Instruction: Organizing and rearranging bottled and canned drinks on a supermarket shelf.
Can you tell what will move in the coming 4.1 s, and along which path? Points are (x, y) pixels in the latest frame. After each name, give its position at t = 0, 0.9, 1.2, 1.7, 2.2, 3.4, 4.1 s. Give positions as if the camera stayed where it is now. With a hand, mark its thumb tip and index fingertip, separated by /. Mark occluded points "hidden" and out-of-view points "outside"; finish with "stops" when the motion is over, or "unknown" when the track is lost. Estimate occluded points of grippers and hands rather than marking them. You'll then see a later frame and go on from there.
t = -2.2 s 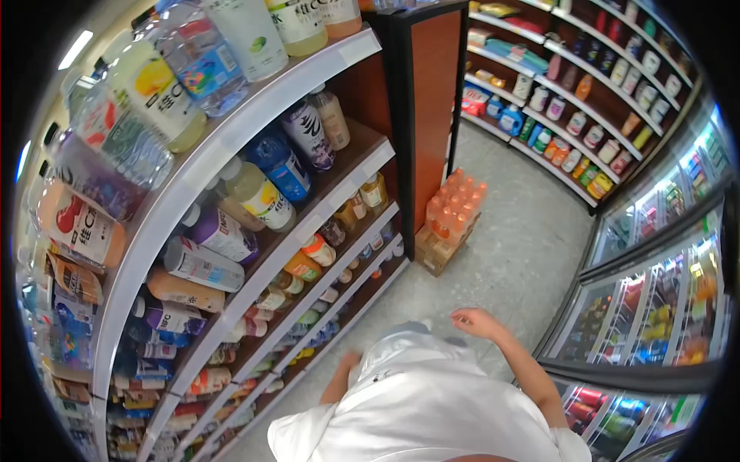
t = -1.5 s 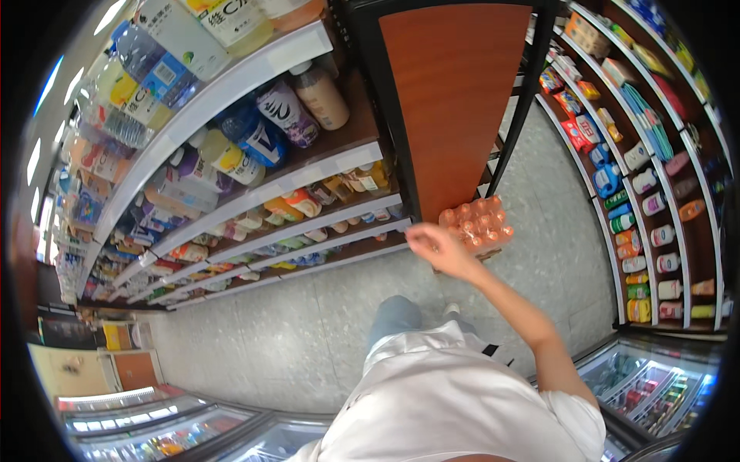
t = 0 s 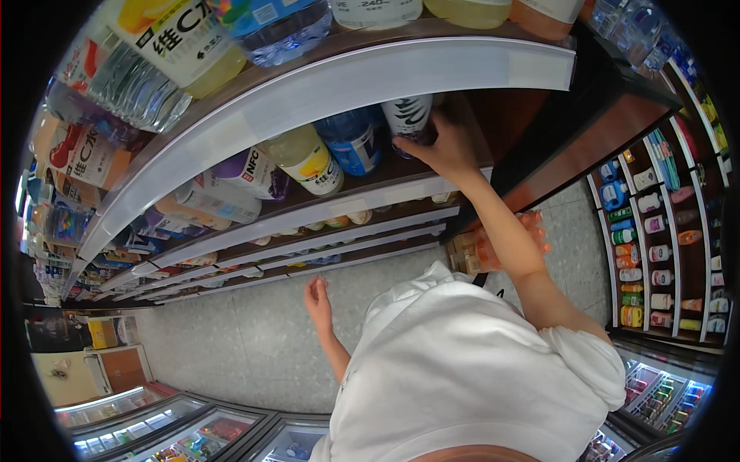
white and purple grape soda bottle: (408, 120) (468, 98) (468, 98) hidden hidden hidden hidden
blue sports drink bottle: (351, 141) (348, 130) (424, 122) (470, 120) stops
lemon vitamin water bottle: (304, 159) (304, 159) (304, 159) (315, 143) (405, 107) (413, 103) hidden
blue sports drink bottle: hidden hidden (368, 106) (368, 106) (368, 106) (372, 126) (416, 122)
left hand: (319, 280)/(318, 275) (315, 213)/(301, 201) (312, 219)/(298, 206) (347, 168)/(302, 153) (414, 133)/(379, 108) (388, 144)/(348, 118) (432, 150)/(385, 114)
right hand: (399, 143)/(418, 113) (339, 160)/(361, 111) (412, 150)/(436, 116) (452, 146)/(482, 108) (445, 160)/(481, 125) (442, 157)/(479, 126) (447, 152)/(483, 125)

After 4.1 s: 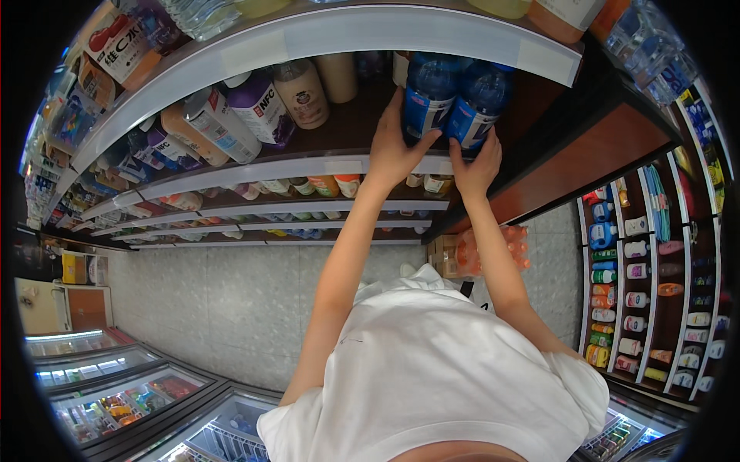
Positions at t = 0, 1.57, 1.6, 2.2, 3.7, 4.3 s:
left hand: (437, 130)/(401, 88) outside outside (567, 353)/(600, 403) (424, 325)/(420, 293) (252, 288)/(268, 272)
right hand: (450, 140)/(490, 122) (469, 127)/(503, 115) (470, 127)/(505, 115) (467, 130)/(502, 115) (467, 138)/(504, 129) (467, 141)/(502, 130)

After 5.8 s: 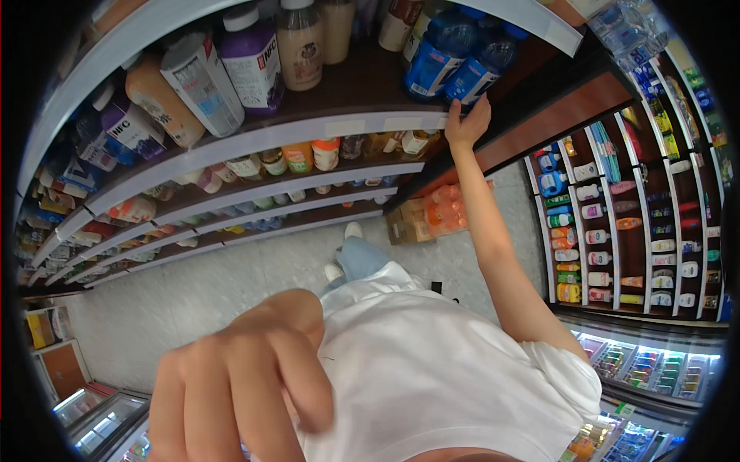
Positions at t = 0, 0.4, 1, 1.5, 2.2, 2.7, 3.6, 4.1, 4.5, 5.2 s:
beige milk tea bottle with round logo: (301, 47) (301, 47) (288, 45) (283, 46) hidden hidden hidden hidden hidden hidden
purple NFC grape juice bottle: (252, 64) (252, 64) (252, 64) (252, 64) (252, 64) (229, 68) (386, 63) stops
white lime electrolyte drink bottle: hidden hidden hidden hidden (251, 64) (251, 64) (251, 64) (253, 48) (279, 46) (344, 43)
left hand: outside (279, 124)/(271, 108) (318, 70)/(260, 54) (302, 61)/(252, 58) (344, 75)/(318, 51) (256, 76)/(195, 88) (367, 93)/(343, 53) (281, 35)/(218, 29) (295, 36)/(241, 31) (312, 74)/(262, 50)
right hand: (452, 99)/(485, 89) (441, 97)/(472, 84) (436, 99)/(468, 82) (430, 103)/(463, 84) (424, 103)/(457, 82) (425, 105)/(459, 85) (438, 105)/(468, 90) stops

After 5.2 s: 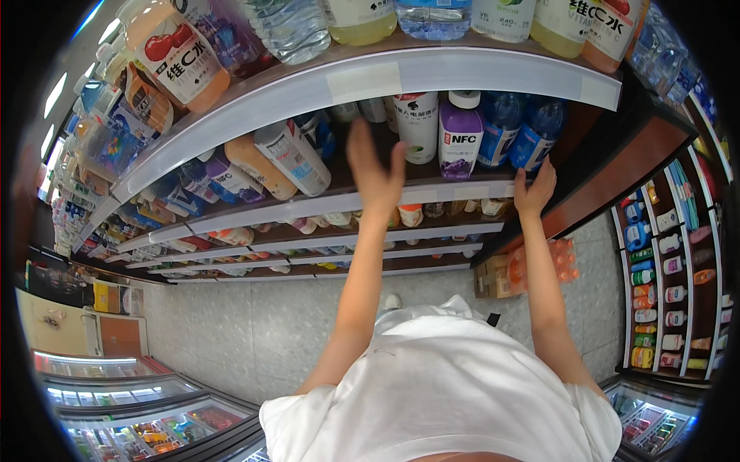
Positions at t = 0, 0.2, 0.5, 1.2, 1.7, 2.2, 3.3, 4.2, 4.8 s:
white electrolyte drink bottle with red and blue print: (293, 157) (293, 157) (288, 152) (382, 138) (364, 136) stops
dark blue drink bottle: (318, 133) (318, 133) (318, 133) (318, 133) (309, 134) (349, 122) (341, 125) stops
tan milk tea bottle: (260, 166) (260, 166) (260, 166) (260, 166) (260, 166) (260, 166) (335, 125) (302, 131) (302, 131)
left hand: (399, 145)/(355, 122) (323, 172)/(278, 177) (318, 162)/(271, 163) (397, 165)/(370, 133) (329, 146)/(296, 138) (358, 137)/(341, 120) (364, 152)/(326, 120) (271, 179)/(229, 185) (269, 181)/(235, 181)
right hand: (519, 167)/(545, 150) (519, 167)/(545, 150) (519, 166)/(545, 150) (519, 167)/(544, 150) (525, 166)/(550, 152) (534, 166)/(556, 152) (435, 224)/(434, 217) (290, 174)/(287, 152) (241, 140)/(241, 112)

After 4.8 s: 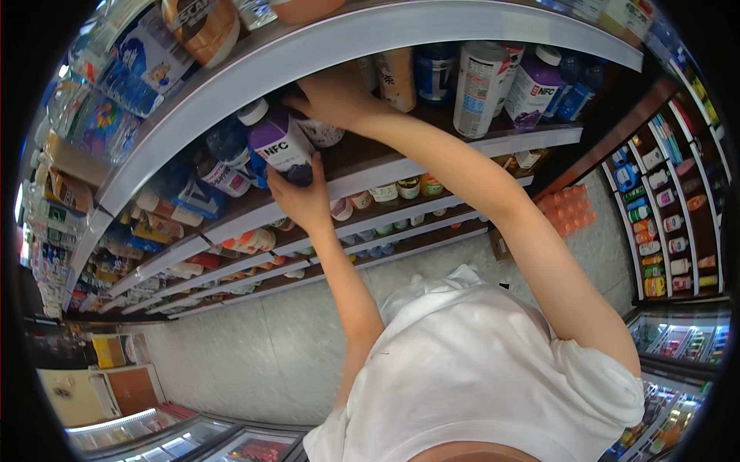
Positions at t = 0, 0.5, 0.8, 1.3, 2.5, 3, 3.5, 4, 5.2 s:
purple NFC grape juice bottle: (277, 142) (285, 140) (333, 114) (386, 96) stops
dark drink bottle with patterned white label: (320, 122) (411, 111) (431, 106) (433, 98) stops
blue sports drink bottle: (237, 149) (237, 149) (237, 149) (237, 149) (341, 109) (338, 113) (321, 107) (315, 106) (328, 104)
left hand: (316, 156)/(268, 162) (318, 160)/(286, 156) (346, 150)/(324, 137) (368, 135)/(351, 120) (364, 131)/(313, 110) (372, 136)/(311, 114) (359, 134)/(302, 127) (355, 133)/(304, 130) (362, 133)/(311, 132)
right hand: (287, 102)/(284, 68) (405, 87)/(410, 55) (415, 74)/(411, 47) (454, 147)/(456, 127) (447, 218)/(443, 204) (463, 239)/(459, 225) (460, 282)/(460, 274) (483, 322)/(486, 322) (481, 301)/(482, 302)

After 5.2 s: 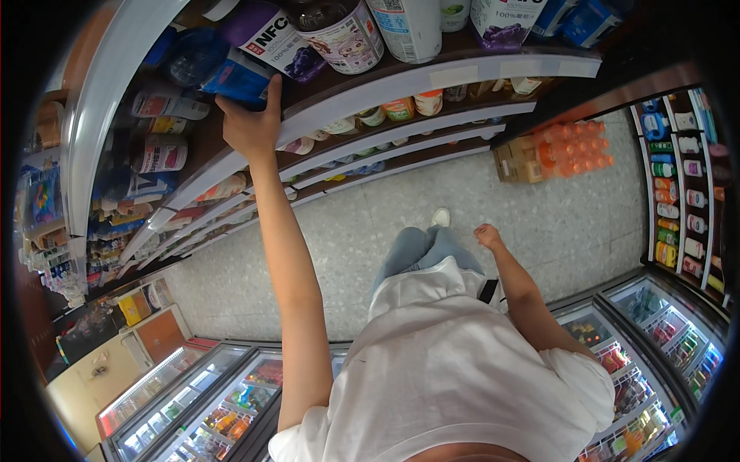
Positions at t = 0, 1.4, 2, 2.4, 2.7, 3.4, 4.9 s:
blue sports drink bottle: (220, 68) (222, 71) (226, 68) (234, 64) (237, 64) (211, 99) (211, 99)
left hand: (278, 78)/(226, 92) (280, 73)/(230, 90) (281, 72)/(234, 90) (287, 70)/(241, 85) (286, 76)/(240, 78) (174, 152)/(148, 172) (185, 145)/(145, 159)
right hand: (470, 230)/(472, 230) (483, 232)/(486, 233) (481, 226)/(484, 227) (478, 223)/(481, 223) (460, 204)/(462, 207) (200, 156)/(204, 129) (170, 67)/(161, 34)

